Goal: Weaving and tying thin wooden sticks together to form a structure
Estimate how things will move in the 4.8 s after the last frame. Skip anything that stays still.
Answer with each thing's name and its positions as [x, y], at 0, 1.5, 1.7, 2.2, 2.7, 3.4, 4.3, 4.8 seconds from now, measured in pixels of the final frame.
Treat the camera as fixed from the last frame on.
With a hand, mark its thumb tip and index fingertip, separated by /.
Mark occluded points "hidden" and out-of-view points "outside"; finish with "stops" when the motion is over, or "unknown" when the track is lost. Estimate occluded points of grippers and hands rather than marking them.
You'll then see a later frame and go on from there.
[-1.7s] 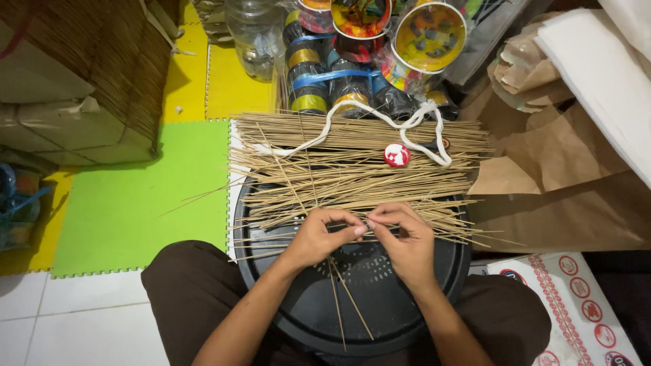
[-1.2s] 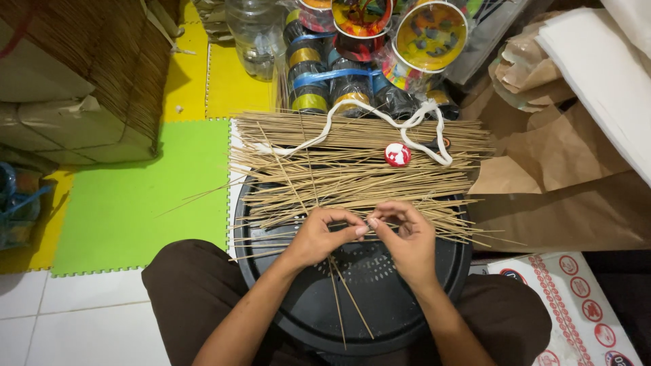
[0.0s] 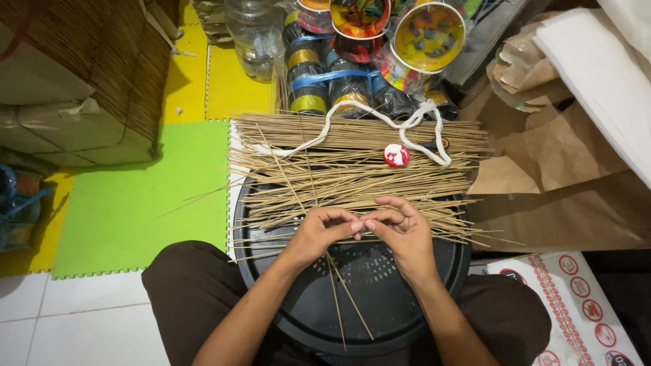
left hand: [363, 226]/[366, 226] [359, 235]/[359, 227] stops
right hand: [366, 224]/[377, 197] [362, 234]/[370, 198] [362, 237]/[367, 203] stops

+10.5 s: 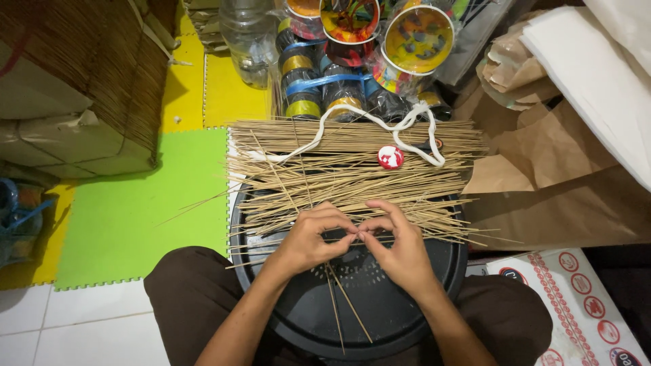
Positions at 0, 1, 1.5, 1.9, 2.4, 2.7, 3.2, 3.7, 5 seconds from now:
left hand: [355, 236]/[355, 235] [356, 234]/[355, 232] [359, 238]/[359, 238] [358, 237]/[358, 237] [360, 243]/[360, 241] [361, 242]/[359, 240] [364, 243]/[362, 242] [362, 238]/[365, 237] [365, 238]/[369, 220]
right hand: [363, 235]/[366, 200] [364, 235]/[368, 200] [363, 238]/[367, 205] [362, 242]/[366, 210] [359, 245]/[361, 235] [361, 243]/[363, 238] [366, 243]/[367, 243] [368, 239]/[371, 242] [373, 233]/[377, 237]

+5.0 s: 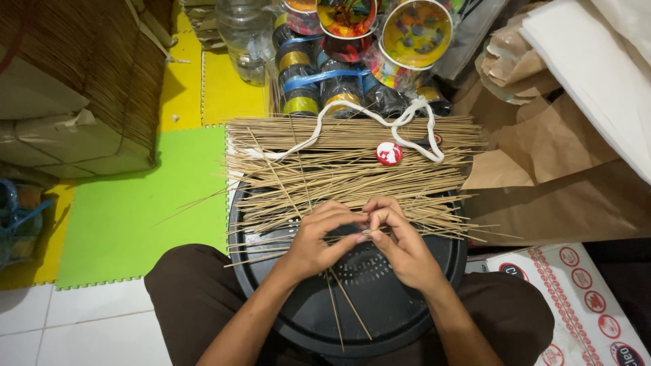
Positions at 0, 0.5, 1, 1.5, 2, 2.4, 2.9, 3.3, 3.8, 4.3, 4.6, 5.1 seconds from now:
thin white thread: [368, 233] [367, 234] [370, 234] [378, 229] [376, 223] [364, 216] [365, 219] [380, 200] [380, 197] [382, 197] [383, 197] [364, 190]
left hand: [364, 235]/[368, 217] [364, 233]/[365, 237] [363, 233]/[364, 235] [365, 235]/[364, 236] [362, 236]/[362, 237] [351, 222]/[352, 219] [349, 221]/[352, 215] [336, 206]/[337, 203] [326, 201]/[327, 201] [324, 202]/[324, 201] [325, 203]/[324, 203] [273, 175]/[272, 178]
right hand: [372, 230]/[376, 234] [370, 232]/[373, 236] [373, 231]/[377, 235] [389, 221]/[390, 223] [387, 207]/[387, 202] [375, 214]/[371, 196] [386, 214]/[377, 211] [432, 194]/[421, 190] [439, 191]/[429, 188] [441, 189]/[431, 187] [442, 189]/[433, 187] [461, 205]/[458, 207]

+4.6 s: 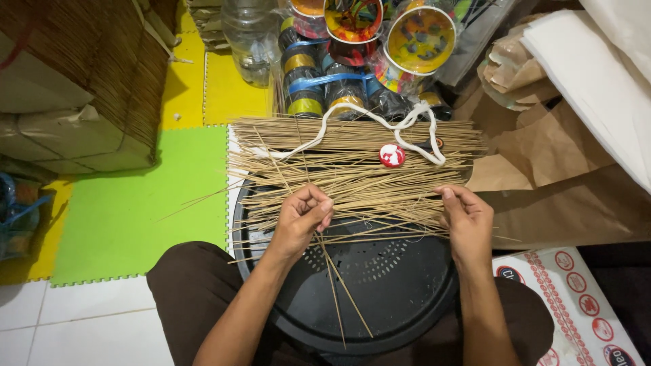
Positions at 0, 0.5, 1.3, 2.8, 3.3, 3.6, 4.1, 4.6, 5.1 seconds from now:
thin white thread: [387, 197] [367, 189] [384, 216] [365, 186] [415, 229] [436, 208] [428, 213] [394, 220] [449, 211]
left hand: [329, 201]/[329, 202] [279, 173]/[278, 176] [368, 216]/[376, 216] [281, 161]/[283, 162] [399, 242]/[399, 254] [374, 214]/[375, 226] [376, 216]/[370, 230] [382, 221]/[386, 230] [383, 229]/[380, 235]
right hand: [444, 190]/[434, 188] [461, 206]/[458, 208] [401, 217]/[394, 217] [452, 211]/[446, 213] [435, 221]/[428, 220] [500, 202]/[503, 201] [481, 209]/[487, 209] [408, 244]/[400, 208] [520, 196]/[514, 191]

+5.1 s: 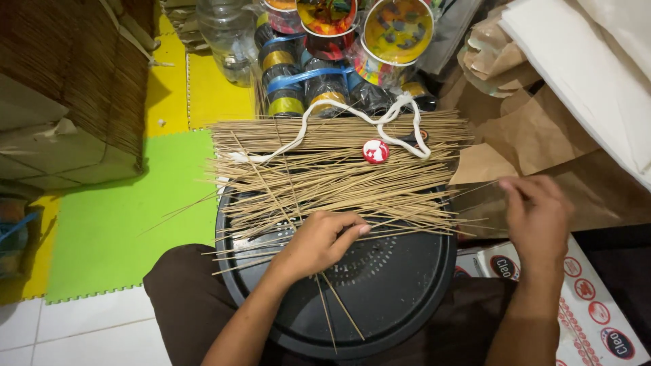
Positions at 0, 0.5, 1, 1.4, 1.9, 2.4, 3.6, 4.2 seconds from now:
thin white thread: [435, 204] [456, 199] [413, 207] [387, 221] [444, 200] [381, 224] [377, 227] [425, 202]
right hand: [507, 184]/[502, 179] [557, 173]/[553, 166] [467, 196]/[462, 184] [411, 218]/[401, 219] [523, 172]/[518, 171] [381, 247]/[374, 199] [378, 261]/[370, 210] [495, 181]/[484, 179]

